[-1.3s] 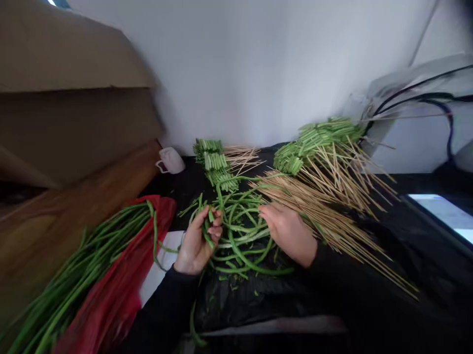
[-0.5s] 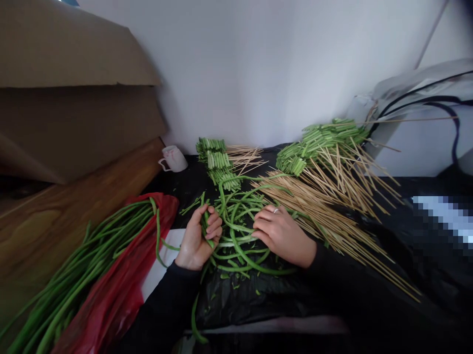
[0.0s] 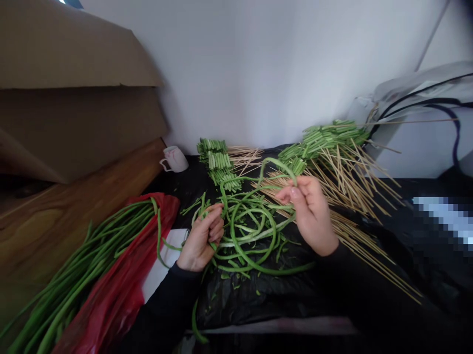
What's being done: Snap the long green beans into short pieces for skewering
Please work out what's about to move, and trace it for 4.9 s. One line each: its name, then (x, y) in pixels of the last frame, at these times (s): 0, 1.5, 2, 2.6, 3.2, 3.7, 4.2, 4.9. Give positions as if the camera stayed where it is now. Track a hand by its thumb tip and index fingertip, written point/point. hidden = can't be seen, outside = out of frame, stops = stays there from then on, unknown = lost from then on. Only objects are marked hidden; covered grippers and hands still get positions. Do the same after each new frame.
long green bean: (290, 175) (276, 183) (281, 189) (294, 189) (302, 195) (294, 201) (287, 201) (284, 202)
bunch of short green bean pieces: (209, 225) (216, 223) (207, 219) (229, 234) (232, 236) (226, 234) (219, 227) (232, 233)
left hand: (221, 208)/(221, 210) (238, 219)/(237, 211) (226, 213)/(224, 208) (245, 230)/(249, 225) (246, 232)/(246, 235) (244, 232)/(240, 240) (235, 220)/(234, 227) (248, 230)/(248, 235)
right hand: (293, 191)/(288, 187) (266, 214)/(259, 207) (274, 210)/(264, 201) (254, 229)/(252, 230) (253, 233)/(252, 235) (254, 241)/(244, 234) (251, 232)/(250, 233) (264, 219)/(258, 216)

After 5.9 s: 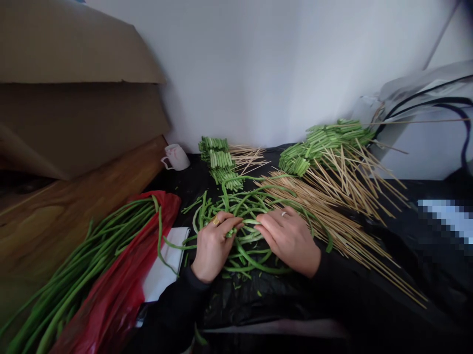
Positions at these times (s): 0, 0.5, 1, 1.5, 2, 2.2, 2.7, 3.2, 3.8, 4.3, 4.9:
bunch of short green bean pieces: (229, 233) (235, 238) (227, 235) (224, 234) (215, 226) (213, 224) (214, 226) (224, 232) (227, 233) (222, 231) (216, 227)
left hand: (239, 226)/(244, 222) (243, 232)/(249, 227) (249, 232)/(249, 231) (247, 232)/(248, 230) (237, 219)/(236, 219) (223, 208)/(225, 210) (235, 217)/(235, 217) (246, 229)/(245, 234) (251, 233)/(247, 232) (247, 228)/(244, 229) (238, 219)/(236, 220)
right hand: (258, 226)/(257, 225) (256, 230)/(252, 231) (258, 227)/(255, 230) (259, 230)/(255, 233) (253, 230)/(251, 231) (254, 230)/(251, 232) (257, 226)/(253, 227) (255, 232)/(249, 233) (260, 227)/(253, 223) (253, 232)/(246, 223) (264, 222)/(257, 229)

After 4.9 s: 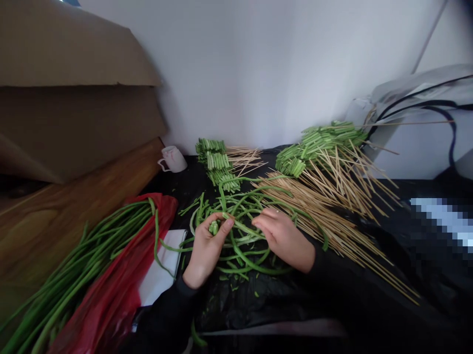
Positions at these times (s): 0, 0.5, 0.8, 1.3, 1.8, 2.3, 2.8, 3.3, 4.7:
long green bean: (285, 210) (288, 210) (309, 199) (319, 252) (308, 247) (303, 251) (316, 255) (313, 253) (297, 247)
bunch of short green bean pieces: (214, 228) (213, 228) (219, 236) (230, 241) (227, 241) (213, 232) (202, 226) (216, 231) (211, 230)
left hand: (235, 220)/(233, 221) (232, 219)/(232, 213) (235, 224)/(235, 214) (239, 230)/(242, 219) (242, 231)/(243, 227) (238, 226)/(236, 226) (203, 207)/(204, 214) (241, 224)/(239, 226) (235, 220)/(233, 224)
right hand: (261, 223)/(254, 229) (254, 226)/(251, 225) (260, 223)/(253, 216) (257, 228)/(252, 221) (255, 229)/(248, 223) (249, 231)/(249, 234) (253, 228)/(254, 234) (252, 230)/(252, 235) (247, 236)/(247, 230)

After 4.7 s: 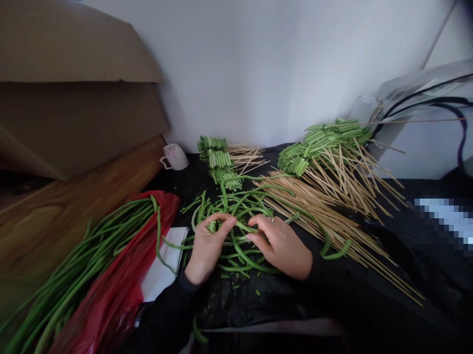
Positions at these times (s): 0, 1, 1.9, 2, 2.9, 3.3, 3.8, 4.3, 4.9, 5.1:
long green bean: (299, 246) (303, 237) (293, 242) (293, 241) (300, 243) (298, 242) (297, 243) (295, 240) (302, 249) (257, 221)
bunch of short green bean pieces: (213, 227) (227, 240) (214, 228) (213, 228) (213, 227) (219, 229) (215, 227) (235, 240) (220, 232) (208, 224)
left hand: (236, 218)/(235, 222) (245, 231)/(249, 229) (239, 222)/(236, 225) (237, 220)/(234, 223) (233, 215)/(235, 216) (243, 223)/(239, 229) (238, 219)/(237, 223) (255, 239)/(253, 244) (244, 225)/(242, 226) (232, 216)/(230, 211)
right hand: (249, 234)/(248, 228) (254, 229)/(251, 231) (250, 231)/(246, 227) (250, 230)/(247, 228) (256, 226)/(251, 227) (252, 231)/(248, 230) (252, 230)/(249, 230) (259, 226)/(253, 223) (254, 229)/(248, 225) (259, 223)/(254, 220)

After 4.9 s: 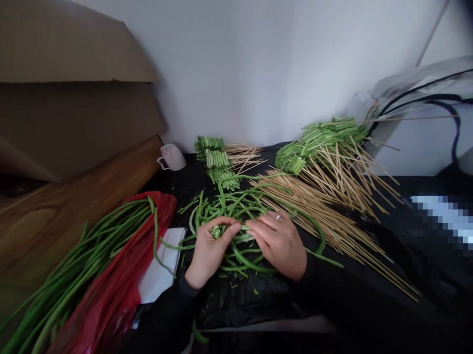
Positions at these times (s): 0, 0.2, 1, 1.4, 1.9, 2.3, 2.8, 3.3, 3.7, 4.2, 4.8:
long green bean: (299, 248) (254, 221) (255, 227) (245, 226) (246, 227) (247, 229) (255, 216) (248, 225) (248, 223) (248, 228) (245, 226)
bunch of short green bean pieces: (217, 232) (205, 225) (221, 239) (206, 228) (210, 228) (218, 231) (222, 232) (201, 222) (204, 227) (228, 239) (215, 229)
left hand: (241, 225)/(239, 226) (229, 216)/(227, 211) (244, 233)/(246, 230) (232, 220)/(230, 222) (236, 222)/(234, 225) (243, 228)/(241, 231) (245, 231)/(242, 220) (224, 214)/(221, 217) (225, 215)/(223, 219) (241, 231)/(244, 226) (240, 226)/(236, 229)
right hand: (251, 229)/(245, 225) (256, 222)/(251, 220) (252, 229)/(248, 231) (250, 229)/(248, 233) (251, 230)/(248, 232) (250, 234)/(246, 236) (260, 219)/(255, 220) (253, 231)/(252, 229) (259, 225)/(254, 225) (257, 229)/(248, 224) (252, 232)/(246, 224)

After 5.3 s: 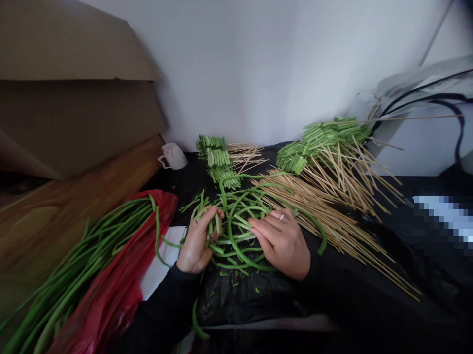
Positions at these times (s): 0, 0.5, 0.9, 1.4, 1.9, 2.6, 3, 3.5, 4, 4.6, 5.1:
bunch of short green bean pieces: (211, 225) (217, 229) (223, 233) (228, 234) (228, 233) (230, 235) (212, 224) (214, 225) (210, 223) (222, 239) (227, 236)
left hand: (220, 207)/(220, 217) (232, 213)/(233, 222) (247, 232)/(243, 234) (252, 240)/(244, 239) (247, 233)/(246, 236) (248, 233)/(246, 237) (231, 214)/(232, 223) (222, 208)/(220, 219) (232, 214)/(227, 221) (237, 223)/(237, 239) (250, 239)/(248, 245)

